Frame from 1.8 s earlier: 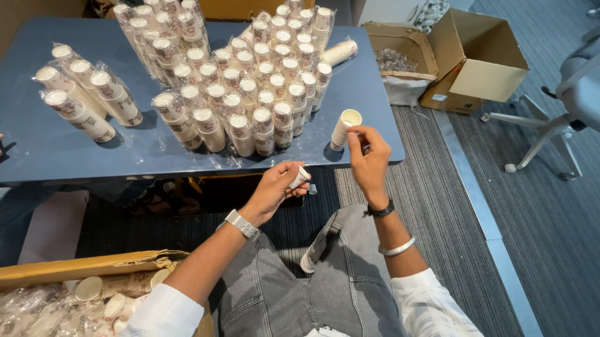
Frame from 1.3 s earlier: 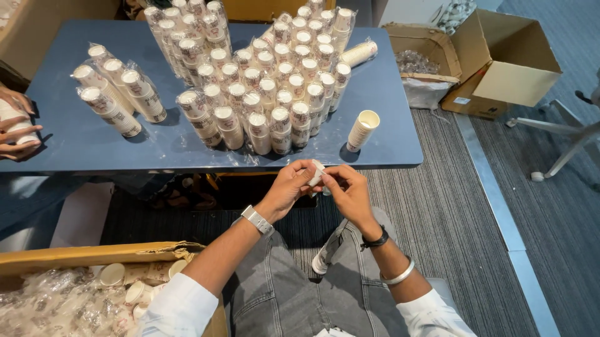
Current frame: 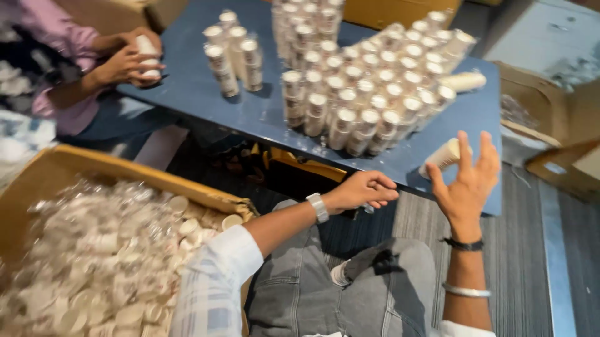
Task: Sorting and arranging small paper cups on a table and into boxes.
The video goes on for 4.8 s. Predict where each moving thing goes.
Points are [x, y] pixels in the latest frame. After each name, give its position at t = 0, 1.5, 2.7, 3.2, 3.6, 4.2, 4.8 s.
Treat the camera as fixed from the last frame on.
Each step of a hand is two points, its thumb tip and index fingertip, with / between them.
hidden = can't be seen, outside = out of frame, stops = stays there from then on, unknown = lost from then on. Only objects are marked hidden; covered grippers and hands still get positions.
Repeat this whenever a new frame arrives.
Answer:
short stack of paper cups: hidden hidden hidden [148, 278] [147, 284] [135, 268] [132, 260]
left hand: [393, 195]/[393, 189] [183, 312]/[183, 298] [169, 305]/[165, 293] [157, 284]/[148, 275] [155, 280]/[161, 263] [147, 264]/[151, 255] [149, 256]/[144, 254]
right hand: [429, 165]/[462, 138] [325, 264]/[326, 258] [325, 266]/[326, 261] [325, 265]/[326, 260] stops

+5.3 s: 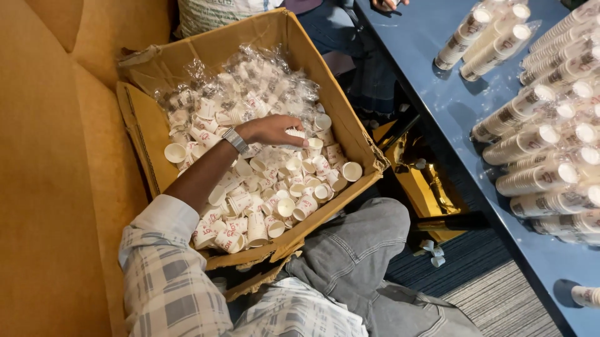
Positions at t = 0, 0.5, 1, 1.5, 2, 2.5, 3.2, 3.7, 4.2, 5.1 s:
short stack of paper cups: [293, 136] [292, 129] [295, 133] [375, 163] [571, 276] [557, 286] [558, 280] [549, 280] [374, 160] hidden
small white paper cup: hidden hidden hidden hidden hidden [565, 292] outside outside hidden hidden
left hand: [306, 146]/[299, 138] [306, 144]/[300, 137] [309, 145]/[302, 141] [387, 171]/[395, 163] outside/[597, 287] [582, 300]/[572, 296] [585, 300]/[567, 287] [572, 309]/[559, 289] [387, 181]/[385, 162] [262, 143]/[263, 141]
right hand: [466, 310]/[465, 299] outside/[525, 335] outside outside outside [586, 317]/[586, 311] outside outside [412, 269]/[413, 267] [398, 270]/[400, 268]

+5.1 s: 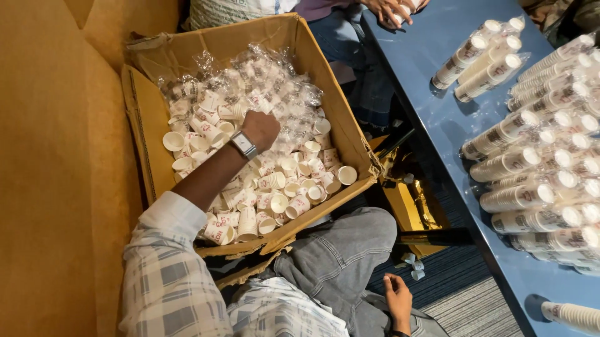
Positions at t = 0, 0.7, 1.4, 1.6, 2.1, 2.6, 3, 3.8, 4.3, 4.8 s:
clear plastic sleeve: hidden [470, 265] [478, 325] [492, 335] [505, 310] [493, 311] outside [490, 323] [473, 321] [449, 310]
left hand: [265, 137]/[265, 135] [457, 258]/[459, 249] [507, 321]/[487, 312] [512, 301]/[476, 307] [526, 282]/[541, 277] [511, 278]/[521, 272] outside/[513, 330] [534, 325]/[536, 318] [528, 317]/[521, 311] [520, 317]/[515, 307]
right hand: [386, 274]/[388, 273] [463, 298]/[472, 270] outside outside outside outside [485, 335]/outside outside/[532, 336] outside [500, 324]/[503, 327]

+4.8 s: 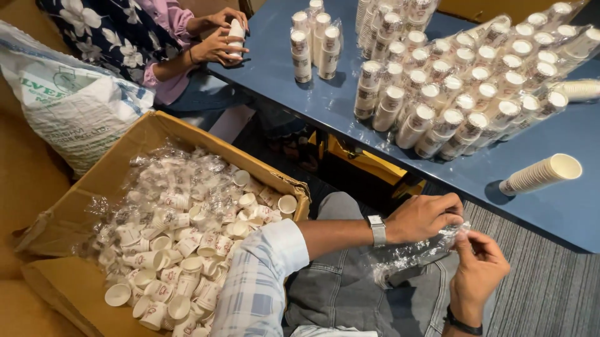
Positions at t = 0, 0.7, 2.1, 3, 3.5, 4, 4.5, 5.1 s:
tall stack of paper cups: [540, 174] [540, 174] [531, 174] [519, 242] [525, 240] [516, 267] [515, 258] [517, 243]
clear plastic sleeve: [419, 253] [456, 251] [528, 158] [526, 189] [526, 175] [540, 187] [531, 182] [521, 174]
left hand: [460, 219]/[454, 212] [447, 261]/[447, 244] [516, 168]/[510, 169] [493, 192]/[501, 196] [491, 185]/[498, 188] [505, 210]/[501, 204] [503, 211]/[498, 209] [511, 225]/[508, 219]
right hand: [460, 232]/[465, 231] [504, 244]/[510, 246] [557, 169]/[527, 165] [564, 280]/[523, 230] [580, 276]/[540, 225] [559, 327]/[524, 251] [534, 279]/[534, 242] [528, 277]/[546, 228]

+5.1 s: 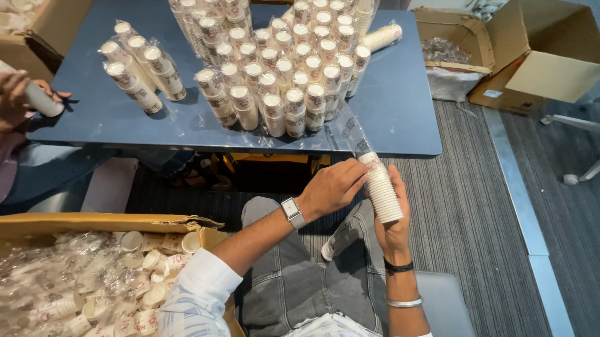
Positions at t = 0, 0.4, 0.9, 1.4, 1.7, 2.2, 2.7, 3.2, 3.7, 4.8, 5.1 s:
tall stack of paper cups: [381, 188] [378, 182] [369, 179] [369, 172] [370, 175] [365, 191] [355, 192] [360, 183] [358, 195] [350, 199] [350, 192]
clear plastic sleeve: [354, 137] [361, 142] [355, 153] [368, 170] [371, 178] [370, 194] [363, 193] [368, 180] [359, 195] [349, 201] [351, 195]
left hand: [366, 179]/[363, 174] [372, 189]/[364, 184] [369, 207]/[372, 196] [374, 220]/[379, 216] [385, 243]/[383, 218] [346, 192]/[350, 174] [345, 207]/[351, 184] [357, 205]/[357, 176] [360, 210]/[367, 184] [367, 199]/[360, 172] [347, 170]/[349, 170]
right hand: [392, 212]/[391, 168] [378, 194]/[389, 176] [373, 195]/[384, 173] [381, 190]/[388, 189] [384, 189]/[391, 189] [385, 203]/[391, 191] [376, 196]/[386, 176] [388, 197]/[403, 183] [354, 196]/[368, 189] [369, 195]/[373, 176] [349, 208]/[354, 178]

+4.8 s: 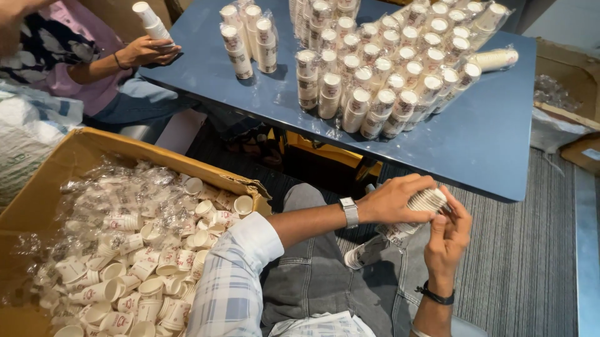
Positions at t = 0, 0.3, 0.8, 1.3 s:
tall stack of paper cups: [414, 213] [417, 206] [427, 193] [491, 115]
clear plastic sleeve: [412, 214] [417, 209] [427, 196] [493, 113]
left hand: [435, 218]/[434, 188] [420, 182]/[421, 182] [413, 151]/[427, 173] [417, 152]/[422, 172]
right hand: [439, 215]/[450, 197] [411, 221]/[429, 193] [406, 199]/[435, 176] [477, 120]/[500, 117]

